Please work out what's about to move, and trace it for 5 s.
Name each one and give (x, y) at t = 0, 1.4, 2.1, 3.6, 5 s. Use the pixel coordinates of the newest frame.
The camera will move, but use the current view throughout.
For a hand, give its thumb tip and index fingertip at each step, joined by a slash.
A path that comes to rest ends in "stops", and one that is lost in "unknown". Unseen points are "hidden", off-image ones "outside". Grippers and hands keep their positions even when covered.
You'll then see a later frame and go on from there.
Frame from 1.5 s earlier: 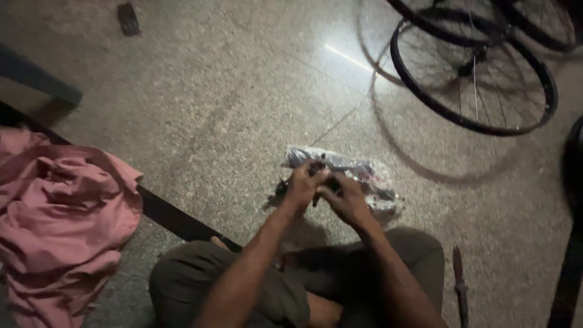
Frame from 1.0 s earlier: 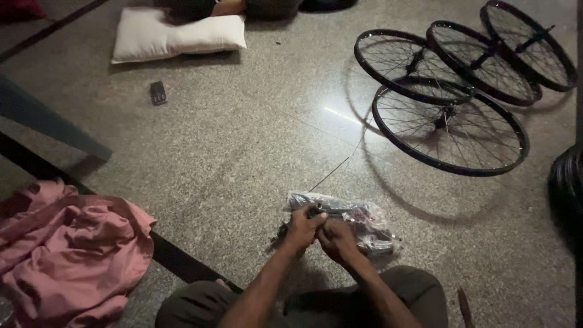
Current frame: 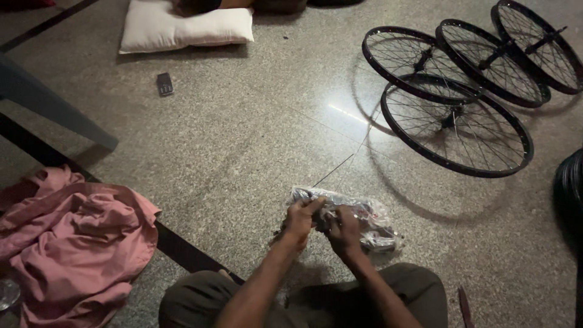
black bicycle hub: (319, 217) (323, 220) (338, 220) (335, 200) (334, 237)
black bicycle hub: (378, 241) (378, 241) (378, 241) (378, 241) (359, 220)
clear plastic bag with red print: (375, 231) (375, 231) (375, 231) (375, 231) (354, 212)
small clear plastic wrapper: (326, 218) (504, 320) hidden hidden hidden
left hand: (320, 201)/(321, 204) (302, 191)/(327, 200) (324, 205)/(330, 188) (322, 213)/(324, 204) (311, 214)/(310, 208)
right hand: (328, 216)/(330, 216) (513, 327)/outside (335, 218)/(333, 207) (341, 213)/(342, 215) (354, 216)/(366, 196)

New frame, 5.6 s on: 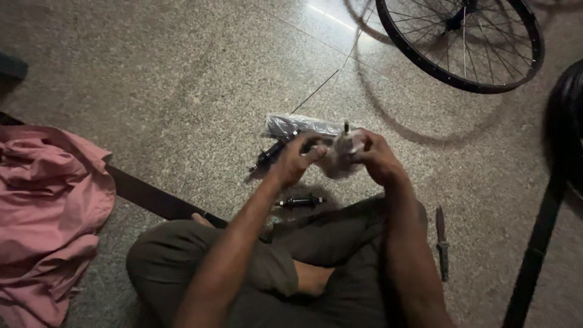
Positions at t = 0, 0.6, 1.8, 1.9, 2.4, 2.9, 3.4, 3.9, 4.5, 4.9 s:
black bicycle hub: (345, 148) (321, 148) (329, 153) (329, 152) (328, 155) (370, 148) (372, 137) (333, 153) (292, 139) (292, 145)
clear plastic bag with red print: (341, 157) (321, 155) (328, 160) (327, 161) (328, 169) (346, 184) (338, 162) (319, 175) (304, 183) (304, 183)
small clear plastic wrapper: hidden hidden hidden hidden hidden hidden (365, 142) (328, 155) (298, 146) (292, 148)
left hand: (321, 148)/(322, 141) (316, 148)/(310, 146) (326, 149)/(328, 142) (328, 153)/(328, 146) (326, 158)/(323, 148) (335, 215)/(329, 211) (320, 175)/(305, 168) (331, 172)/(322, 145) (289, 135)/(294, 138) (276, 125)/(301, 127)
right hand: (347, 161)/(344, 139) (327, 140)/(324, 132) (334, 144)/(332, 145) (335, 140)/(333, 138) (326, 143)/(323, 147) (369, 135)/(372, 133) (386, 116)/(377, 126) (349, 130)/(336, 139) (319, 143)/(318, 149) (306, 148)/(305, 139)

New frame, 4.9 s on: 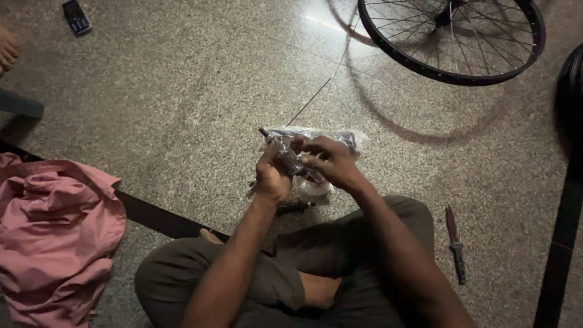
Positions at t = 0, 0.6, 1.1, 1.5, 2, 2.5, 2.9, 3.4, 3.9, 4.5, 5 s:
black bicycle hub: (287, 157) (293, 152) (294, 152) (294, 160) (300, 173) (316, 172) (315, 156) (297, 157) (317, 165) (309, 172) (274, 156)
small clear plastic wrapper: (291, 159) (293, 151) (297, 152) (299, 168) (301, 186) (319, 178) (317, 153) (302, 166) (315, 165) (308, 172) (359, 196)
left hand: (272, 140)/(297, 138) (278, 144)/(290, 135) (287, 144)/(288, 136) (296, 141)/(291, 141) (294, 145)/(291, 150) (303, 144)/(310, 143) (305, 140)/(313, 135) (294, 135)/(293, 140) (309, 151)/(316, 145) (294, 143)/(302, 143) (236, 125)/(255, 129)
right hand: (304, 158)/(303, 149) (309, 154)/(308, 153) (303, 154)/(305, 147) (305, 156)/(307, 155) (301, 166)/(302, 155) (318, 169)/(319, 166) (320, 158)/(319, 151) (301, 177)/(299, 173) (336, 152)/(335, 154) (338, 159)/(335, 157) (352, 186)/(351, 180)

